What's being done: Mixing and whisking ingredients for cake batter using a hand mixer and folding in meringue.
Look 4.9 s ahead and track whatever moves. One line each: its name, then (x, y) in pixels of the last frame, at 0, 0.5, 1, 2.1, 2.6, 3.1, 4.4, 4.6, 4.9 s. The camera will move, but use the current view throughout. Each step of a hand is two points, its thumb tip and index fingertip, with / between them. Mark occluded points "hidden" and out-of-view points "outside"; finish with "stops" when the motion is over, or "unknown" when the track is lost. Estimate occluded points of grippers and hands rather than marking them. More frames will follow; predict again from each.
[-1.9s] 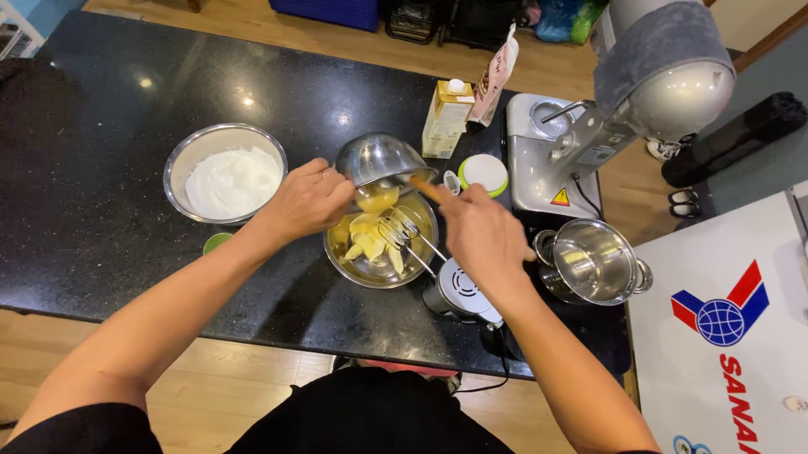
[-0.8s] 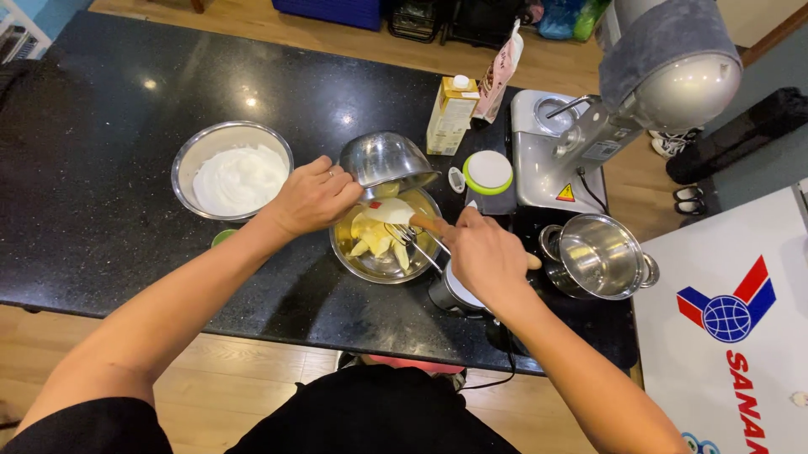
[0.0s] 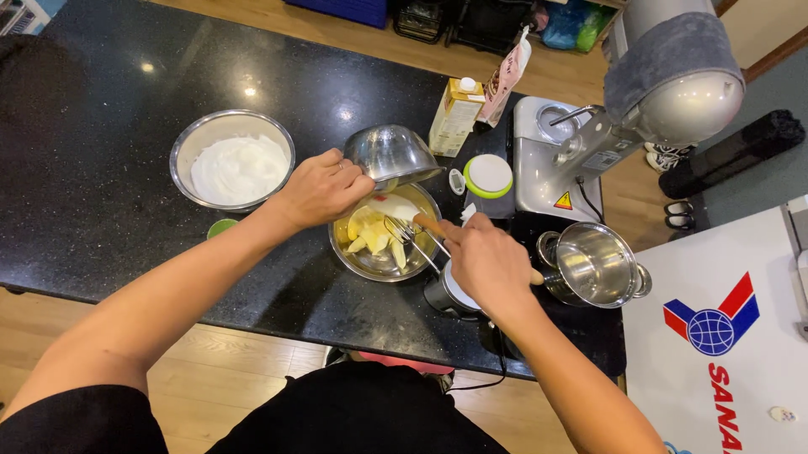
small steel bowl: (390, 156) (389, 154) (384, 146) (383, 136) (376, 143) (384, 154) (378, 145) (386, 143) (368, 128)
white spatula with wooden handle: (431, 223) (429, 225) (453, 218) (435, 236) (470, 263) (446, 173) (446, 187) (416, 230) (430, 240)
left hand: (367, 184)/(359, 185) (367, 181)/(358, 183) (358, 169)/(351, 174) (350, 141)/(340, 156) (345, 140)/(330, 159) (348, 153)/(336, 172) (347, 152)/(335, 170) (352, 160)/(341, 173) (328, 134)/(321, 156)
right hand: (451, 243)/(443, 229) (446, 245)/(436, 230) (473, 239)/(469, 223) (461, 265)/(452, 245) (502, 286)/(489, 268) (475, 202)/(463, 192) (476, 219)/(462, 201) (442, 252)/(429, 238) (457, 265)/(449, 252)

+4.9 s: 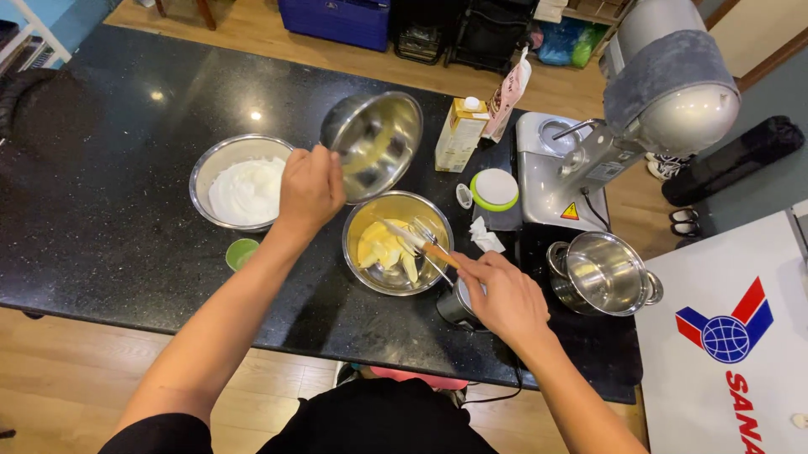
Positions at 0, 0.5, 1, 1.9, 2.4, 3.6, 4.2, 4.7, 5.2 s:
small steel bowl: (374, 145) (358, 144) (365, 155) (351, 174) (345, 146) (350, 144) (346, 170) stops
white spatula with wooden handle: (436, 252) (435, 271) (456, 264) (439, 232) (436, 258) (396, 288) (383, 288) (371, 227) (327, 194)
left hand: (335, 152)/(329, 173) (321, 150)/(318, 172) (324, 160)/(323, 178) (296, 181)/(300, 199) (303, 147)/(300, 165) (323, 144)/(319, 152) (323, 182)/(324, 192) (328, 204)/(334, 216) (320, 265)/(329, 274)
right hand: (463, 276)/(455, 264) (457, 302)/(449, 282) (481, 296)/(475, 276) (466, 269)/(456, 243) (460, 292)/(455, 284) (405, 331)/(410, 309) (392, 332)/(397, 314) (373, 259)/(383, 245) (329, 240)/(352, 233)

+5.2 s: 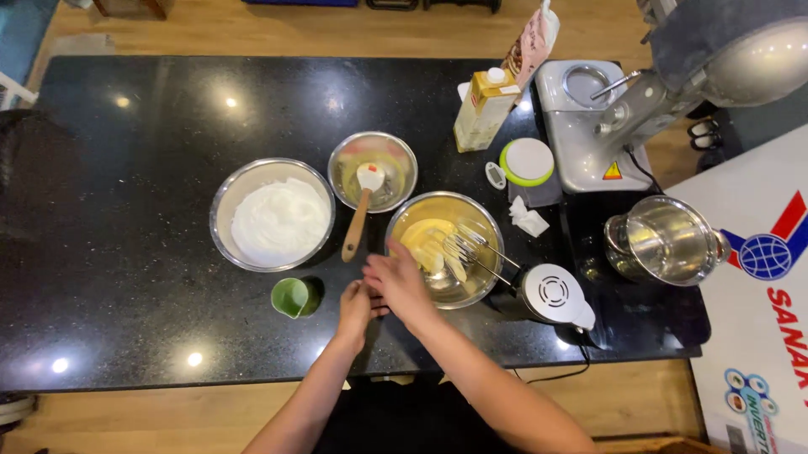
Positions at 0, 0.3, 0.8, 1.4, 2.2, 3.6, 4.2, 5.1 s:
electric hand mixer: (547, 296) (547, 296) (546, 292) (506, 289) (442, 276) (490, 272) (486, 273) (508, 294)
pair of wire beaters: (470, 246) (470, 246) (466, 244) (459, 269) hidden hidden hidden hidden
steel mixing bowl of yellow batter: (444, 250) (444, 252) (451, 256) (457, 260) (447, 260) (459, 262) (464, 264) (475, 270)
left hand: (366, 278)/(376, 285) (381, 260)/(385, 266) (385, 260)/(384, 264) (395, 257)/(399, 273) (389, 242)/(394, 263) (406, 249)/(411, 257) (410, 262)/(414, 274) (398, 261)/(416, 281)
right hand: (377, 259)/(394, 243) (554, 342)/(578, 342) (531, 323)/(548, 307) (491, 273)/(516, 292) (436, 255)/(469, 270) (472, 267)/(496, 232) (468, 275)/(490, 238) (483, 287)/(508, 250)

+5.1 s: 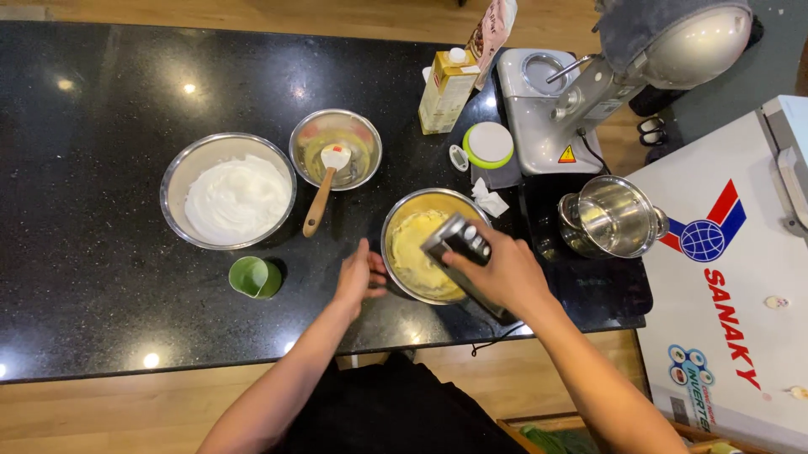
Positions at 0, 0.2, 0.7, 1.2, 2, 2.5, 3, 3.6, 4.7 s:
electric hand mixer: (465, 260) (439, 251) (427, 231) (439, 255) (429, 254) (453, 258) (440, 252) (429, 210) (459, 248)
steel mixing bowl of yellow batter: (437, 246) (436, 246) (438, 251) (426, 243) (430, 242) (420, 238) (436, 239) (428, 246) (435, 241)
left hand: (362, 241)/(380, 262) (376, 203)/(384, 223) (383, 197)/(388, 228) (368, 251)/(386, 273) (373, 196)/(382, 219) (355, 227)/(373, 252) (358, 219)/(378, 241) (371, 190)/(381, 225) (370, 205)/(379, 226)
right hand: (443, 259)/(468, 225) (421, 251)/(444, 218) (410, 240)/(429, 204) (420, 259)/(443, 224) (413, 259)/(433, 223) (431, 259)/(456, 227) (418, 254)/(446, 223) (417, 209)/(443, 182) (436, 251)/(461, 217)

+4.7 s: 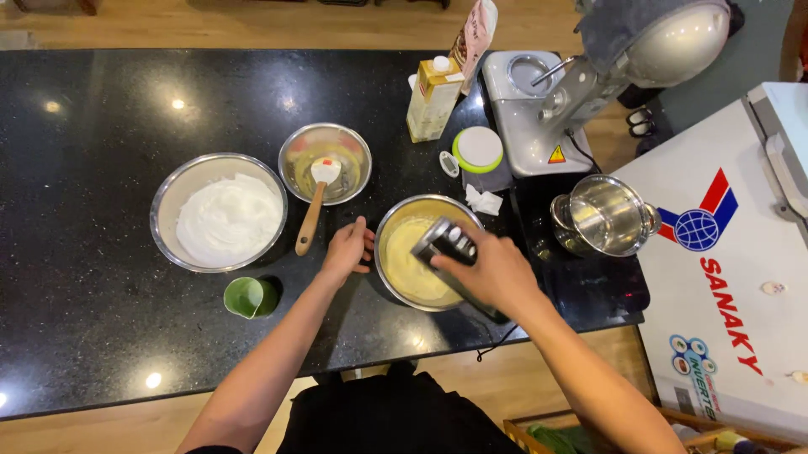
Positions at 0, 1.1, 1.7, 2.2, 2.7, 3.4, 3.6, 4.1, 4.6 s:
electric hand mixer: (453, 259) (437, 269) (448, 274) (447, 234) (419, 259) (438, 272) (437, 248) (451, 259) (468, 257)
left hand: (363, 218)/(373, 238) (350, 231)/(367, 261) (356, 239)/(370, 267) (354, 237)/(369, 266) (357, 238)/(371, 265) (359, 237)/(373, 264) (358, 236)/(372, 262) (359, 235)/(373, 261) (368, 230)/(373, 249)
right hand: (431, 264)/(454, 227) (417, 272)/(441, 240) (433, 271)/(450, 236) (449, 234)/(463, 201) (413, 257)/(418, 227) (440, 267)/(446, 240) (435, 243)/(445, 221) (455, 256)/(458, 242) (480, 228)/(500, 226)

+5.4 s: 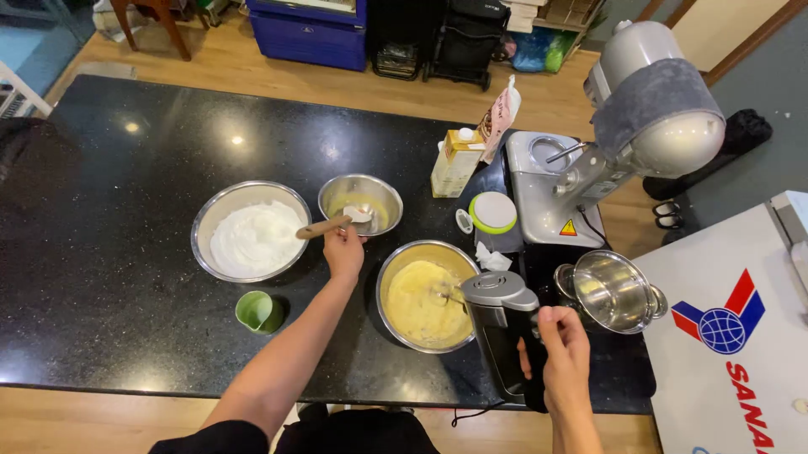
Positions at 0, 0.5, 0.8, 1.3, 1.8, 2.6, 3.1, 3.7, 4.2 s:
small steel bowl: (360, 206) (399, 210) (399, 213) (416, 214) (326, 169) hidden hidden (18, 116) (18, 116)
white spatula with wooden handle: (333, 223) (355, 228) (353, 226) (361, 203) (280, 180) hidden hidden (13, 130) (13, 130)
electric hand mixer: (508, 330) (495, 274) (504, 273) (512, 288) (505, 391) (395, 292) (394, 285) hidden hidden
pair of wire beaters: (446, 293) (418, 229) (417, 223) (430, 228) (346, 182) hidden hidden hidden (301, 132)
left hand: (350, 229)/(350, 232) (374, 231)/(378, 248) (370, 230)/(370, 240) (385, 230)/(382, 235) (313, 194)/(310, 198) (213, 379)/(207, 353) unknown
right hand: (547, 315)/(540, 321) (552, 267)/(538, 282) (560, 264)/(547, 290) (571, 303)/(551, 316) (548, 395)/(542, 417) (380, 302)/(385, 308) (360, 281)/(361, 289) (376, 317)/(379, 307) (347, 275)/(340, 282)

